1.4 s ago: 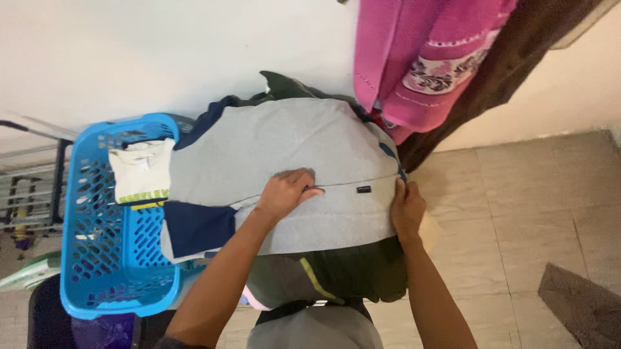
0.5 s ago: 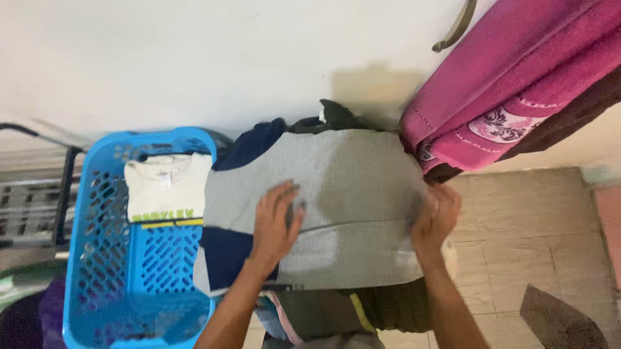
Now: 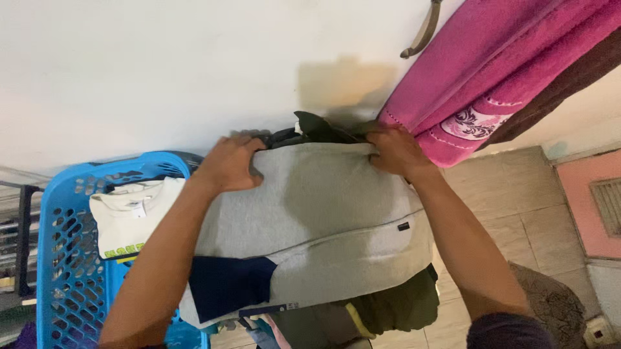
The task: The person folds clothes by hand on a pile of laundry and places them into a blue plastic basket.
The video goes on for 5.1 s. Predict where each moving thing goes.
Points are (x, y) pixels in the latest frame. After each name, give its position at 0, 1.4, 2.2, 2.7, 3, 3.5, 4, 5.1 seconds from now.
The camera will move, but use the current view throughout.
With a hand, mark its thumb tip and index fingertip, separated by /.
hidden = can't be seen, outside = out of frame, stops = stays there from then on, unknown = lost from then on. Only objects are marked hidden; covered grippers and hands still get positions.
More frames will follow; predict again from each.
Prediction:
gray T-shirt with navy sleeves: (306, 223) (330, 249) (324, 244) (324, 251) (322, 251) (324, 246) (319, 243) (302, 254)
left hand: (256, 178)/(262, 151) (219, 297)/(227, 274) (186, 216)/(181, 229) (185, 240)/(184, 229) (176, 246)/(171, 233) (191, 249)/(175, 229) (203, 247)/(182, 227) (199, 251)/(179, 232)
right hand: (378, 160)/(372, 145) (459, 219)/(456, 212) (427, 186)/(430, 195) (450, 175)/(448, 184) (455, 172)/(453, 184) (441, 188)/(440, 194) (431, 174)/(432, 179) (248, 295)/(237, 291)

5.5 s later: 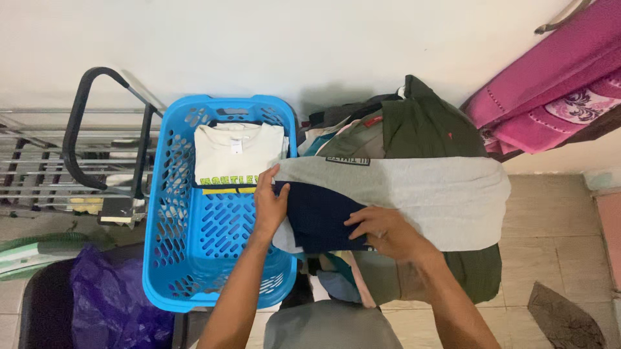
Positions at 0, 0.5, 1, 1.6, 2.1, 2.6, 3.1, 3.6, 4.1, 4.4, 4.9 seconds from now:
gray T-shirt with navy sleeves: (390, 199) (401, 205) (404, 204) (404, 205) (407, 203) (409, 204) (422, 206) (431, 200) (413, 198) (412, 194) (418, 191)
left hand: (287, 184)/(277, 163) (323, 238)/(310, 196) (312, 196)/(291, 171) (309, 189)/(304, 165) (311, 192)/(301, 162) (312, 194)/(295, 167) (466, 190)/(468, 180) (465, 164)/(458, 161) (491, 205)/(501, 178) (492, 208)/(498, 179) (485, 198)/(495, 178)
right hand: (369, 241)/(354, 238) (352, 180)/(356, 182) (354, 180)/(358, 178) (352, 192)/(349, 177) (346, 195)/(357, 163) (380, 201)/(399, 177) (478, 217)/(483, 216) (481, 208)/(478, 201) (478, 192)/(465, 198) (472, 190)/(466, 190) (498, 183)/(481, 174)

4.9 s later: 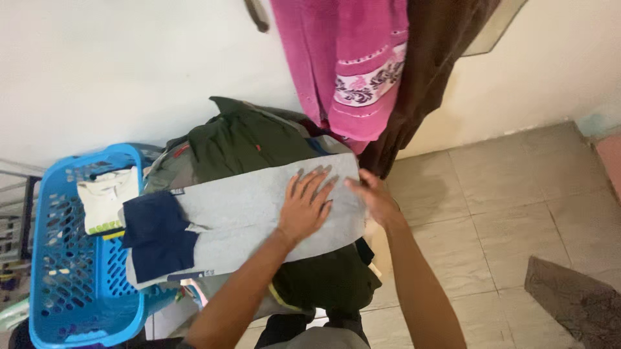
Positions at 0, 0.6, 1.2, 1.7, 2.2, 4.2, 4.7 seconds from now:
gray T-shirt with navy sleeves: (250, 215) (250, 220) (249, 223) (234, 223) (182, 239) (250, 216) (244, 215)
left hand: (331, 205)/(333, 182) (336, 223)/(335, 197) (335, 225)/(335, 199) (312, 229)/(296, 197) (228, 256)/(205, 219) (208, 264)/(178, 226) (240, 255)/(219, 219)
right hand: (347, 184)/(345, 174) (349, 167)/(353, 154) (347, 184)/(351, 170) (327, 204)/(334, 177) (259, 290)/(268, 284) (310, 235)/(304, 221) (323, 190)/(332, 182)

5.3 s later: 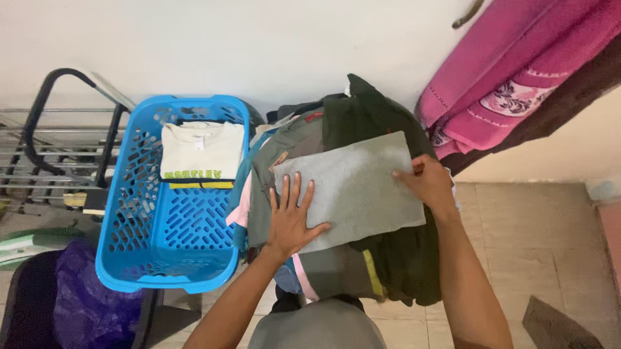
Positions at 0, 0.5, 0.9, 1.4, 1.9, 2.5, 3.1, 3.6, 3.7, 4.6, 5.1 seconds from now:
gray T-shirt with navy sleeves: (349, 191) (320, 203) (307, 207) (318, 207) (316, 211) (313, 210) (185, 288) outside (98, 339) (198, 166) (207, 164)
left hand: (329, 227)/(310, 182) (287, 189)/(290, 178) (288, 194)/(285, 184) (297, 183)/(283, 163) (344, 189)/(346, 161) (321, 229)/(306, 197) (178, 281)/(199, 253) (34, 343)/(72, 300) (39, 342)/(75, 301) (167, 171)/(169, 170) (176, 167)/(175, 164)
right hand: (394, 176)/(413, 171) (331, 196)/(343, 175) (304, 205)/(298, 187) (332, 208)/(349, 187) (336, 207)/(351, 194) (323, 212)/(343, 195) (183, 346)/(180, 307) (145, 306)/(148, 300) (151, 301)/(159, 291) (218, 148)/(230, 150) (230, 144)/(243, 146)

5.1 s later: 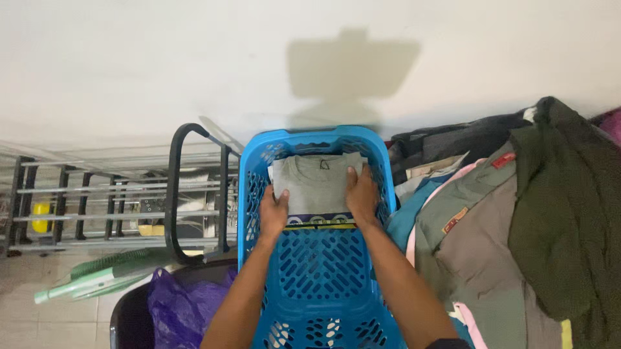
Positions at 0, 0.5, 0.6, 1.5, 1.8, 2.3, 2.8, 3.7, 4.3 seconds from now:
gray T-shirt with navy sleeves: (317, 188) (360, 189) stops
dark green polo shirt: (571, 218) (571, 218) (571, 218) (617, 234) (617, 300) outside outside outside outside
left hand: (285, 191)/(280, 187) (351, 246)/(348, 225) (392, 258)/(392, 234) (504, 271)/(495, 251) (533, 275)/(521, 248) outside outside outside outside
right hand: (351, 168)/(361, 168) (357, 245)/(387, 220) (392, 264)/(426, 237) (586, 252)/(599, 247) (545, 341)/(545, 327) outside outside outside outside

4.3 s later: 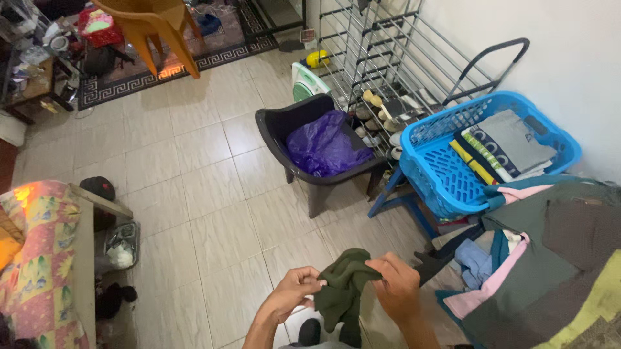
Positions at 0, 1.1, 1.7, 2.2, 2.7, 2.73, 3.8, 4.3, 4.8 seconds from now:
dark green polo shirt: (343, 289) (338, 269) (344, 256) (355, 216) (358, 239) (358, 239) (346, 234) (372, 226) (542, 287)
left hand: (322, 277)/(320, 284) (321, 243)/(323, 232) (336, 217)/(334, 205) (323, 183)/(319, 172) (345, 201)/(350, 198) (346, 203)/(352, 199) (327, 196)/(336, 185) (330, 232)/(317, 179) (415, 206)/(424, 203)
right hand: (374, 270)/(371, 261) (365, 257)/(364, 256) (380, 252)/(380, 247) (404, 232)/(413, 223) (381, 240)/(373, 232) (381, 238)/(374, 232) (351, 240)/(352, 227) (419, 213)/(419, 203) outside

